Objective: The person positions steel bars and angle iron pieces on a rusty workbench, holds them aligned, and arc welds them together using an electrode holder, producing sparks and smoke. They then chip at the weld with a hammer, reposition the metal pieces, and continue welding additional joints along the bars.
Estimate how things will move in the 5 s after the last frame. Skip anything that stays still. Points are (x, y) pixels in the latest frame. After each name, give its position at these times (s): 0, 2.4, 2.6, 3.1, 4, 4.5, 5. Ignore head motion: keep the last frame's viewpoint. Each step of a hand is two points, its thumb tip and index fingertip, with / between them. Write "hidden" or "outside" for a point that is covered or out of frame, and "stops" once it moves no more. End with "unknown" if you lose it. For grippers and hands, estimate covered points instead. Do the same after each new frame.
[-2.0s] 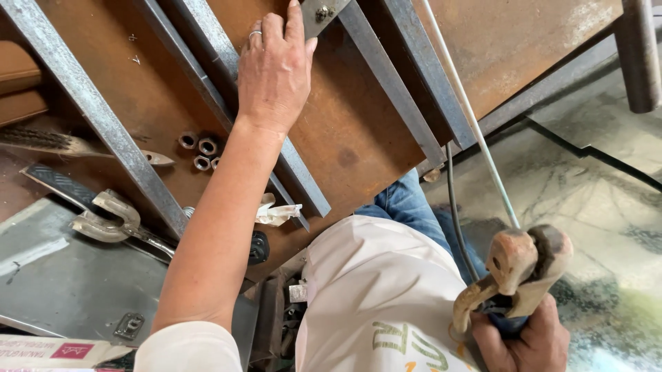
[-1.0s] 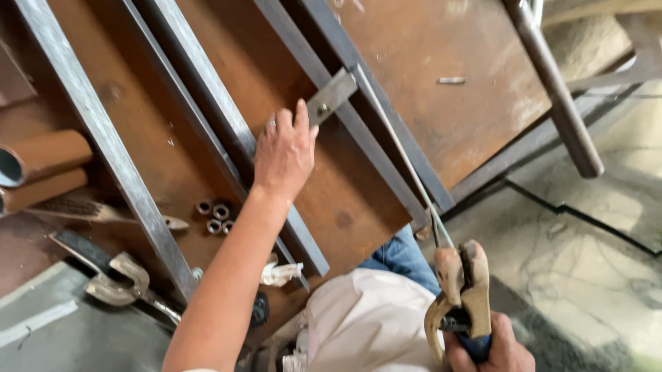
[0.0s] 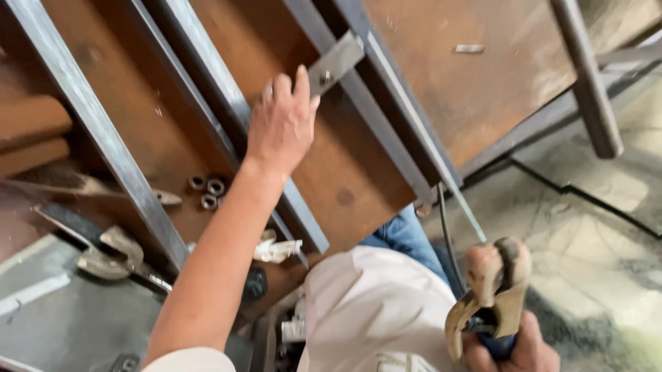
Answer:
left hand: (318, 105)/(301, 71) (315, 103)/(299, 69) (314, 104)/(298, 72) (313, 100)/(296, 66) (312, 93)/(296, 59) stops

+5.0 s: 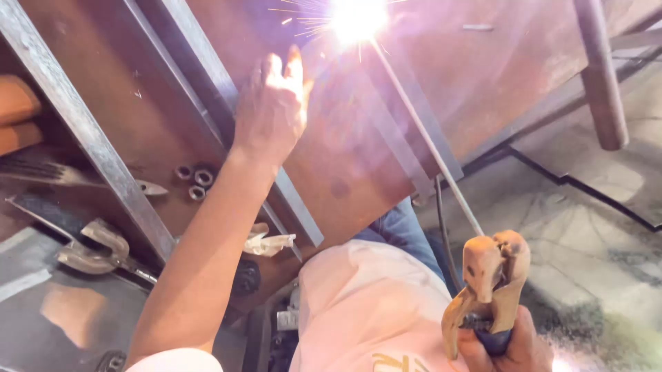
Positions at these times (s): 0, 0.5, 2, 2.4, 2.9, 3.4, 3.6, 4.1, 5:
electrode holder with welding rod: (492, 287) (498, 299) (498, 289) (485, 288) (477, 281) (511, 303) (515, 305) (537, 309) (604, 281)
flat steel strip with bolt: (322, 57) (317, 62) (318, 61) (318, 58) (318, 56) (321, 65) (318, 70) (283, 77) (297, 120)
left hand: (306, 85)/(293, 48) (307, 87)/(289, 51) (310, 87)/(292, 50) (309, 86)/(290, 48) (308, 85)/(290, 47) (312, 92)/(294, 60) (309, 89)/(293, 63) (293, 88)/(268, 70) (317, 139)/(294, 135)
right hand: (463, 329)/(486, 306) (473, 329)/(493, 304) (469, 327)/(490, 298) (468, 318)/(483, 306) (474, 323)/(488, 319) (486, 341)/(508, 310) (475, 339)/(504, 303) (491, 337)/(515, 307) (562, 318)/(577, 297)

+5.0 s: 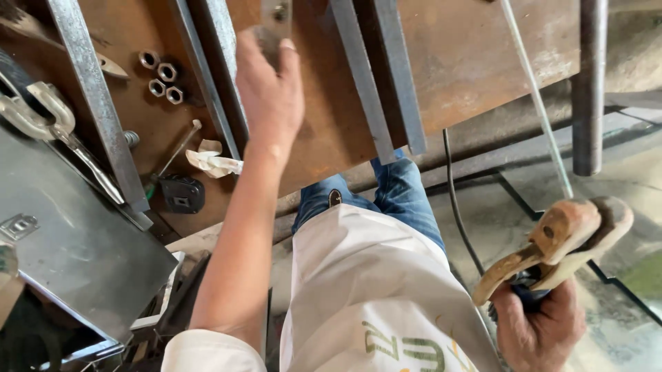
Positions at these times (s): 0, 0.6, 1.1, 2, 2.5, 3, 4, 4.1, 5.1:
electrode holder with welding rod: (556, 251) (620, 252) (610, 252) (602, 298) (609, 295) (623, 285) (593, 219) (584, 217) (507, 211)
flat steel strip with bolt: (277, 16) (375, 36) (318, 28) (353, 95) hidden hidden outside outside outside
joined pair of angle iron bars: (372, 52) (401, 46) (328, 50) (398, 89) (389, 51) (384, 29) stops
left hand: (295, 41)/(273, 36) (401, 56)/(367, 58) (323, 64)/(309, 58) (318, 77)/(326, 61) unknown
right hand: (506, 283)/(526, 266) (556, 276)/(571, 269) (547, 270)/(559, 263) (555, 287)/(566, 287) (555, 291)/(566, 294) (552, 287)/(567, 288) (535, 248)/(564, 234) (530, 247)/(559, 230) (477, 239)/(498, 210)

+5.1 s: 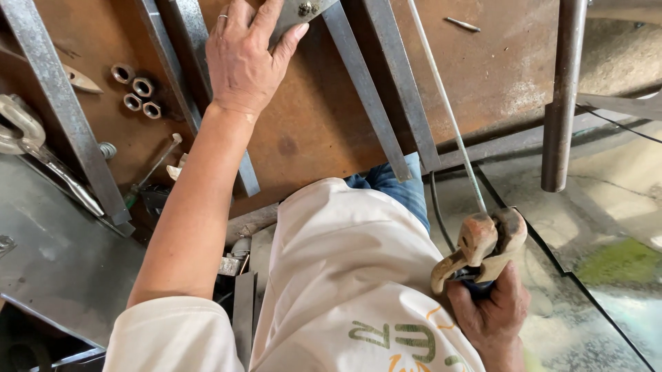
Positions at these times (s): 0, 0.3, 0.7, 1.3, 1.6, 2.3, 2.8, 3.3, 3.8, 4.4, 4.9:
electrode holder with welding rod: (486, 253) (487, 246) (478, 240) (480, 237) (475, 242) (471, 240) (464, 234) (470, 234) (481, 252) (478, 239) (468, 241)
right hand: (459, 276)/(479, 251) (460, 276)/(480, 255) (458, 270)/(477, 250) (459, 270)/(480, 253) (456, 273)/(477, 258) (456, 275)/(476, 252) (449, 270)/(470, 256) (453, 276)/(475, 260) (457, 284)/(480, 257) (455, 276)/(475, 255) (440, 277)/(467, 258)

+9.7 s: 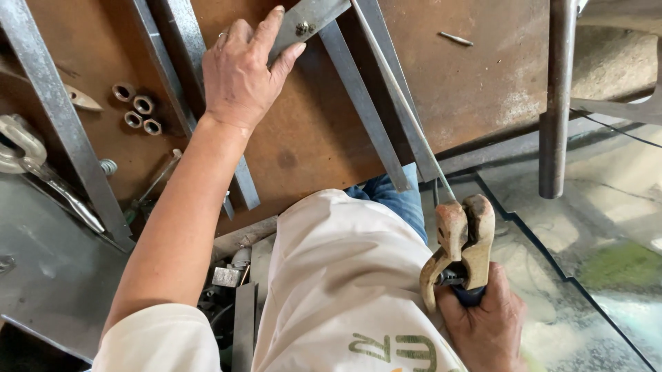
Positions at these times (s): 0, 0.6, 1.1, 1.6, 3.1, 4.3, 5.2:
electrode holder with welding rod: (461, 248) (476, 244) (548, 252) (455, 247) (486, 258) (488, 264) (605, 130)
flat steel strip with bolt: (303, 29) (303, 25) (303, 29) (299, 28) (293, 35) (286, 45) (307, 104)
left hand: (300, 50)/(278, 9) (301, 50)/(278, 7) (294, 50)/(273, 16) (294, 48)/(274, 7) (288, 53)/(269, 13) (282, 50)/(255, 15) (357, 139)/(337, 143)
right hand: (446, 282)/(468, 270) (454, 283)/(468, 266) (477, 279)/(485, 265) (437, 274)/(460, 263) (452, 285)/(472, 265) (456, 292)/(473, 276) (590, 132)/(587, 135)

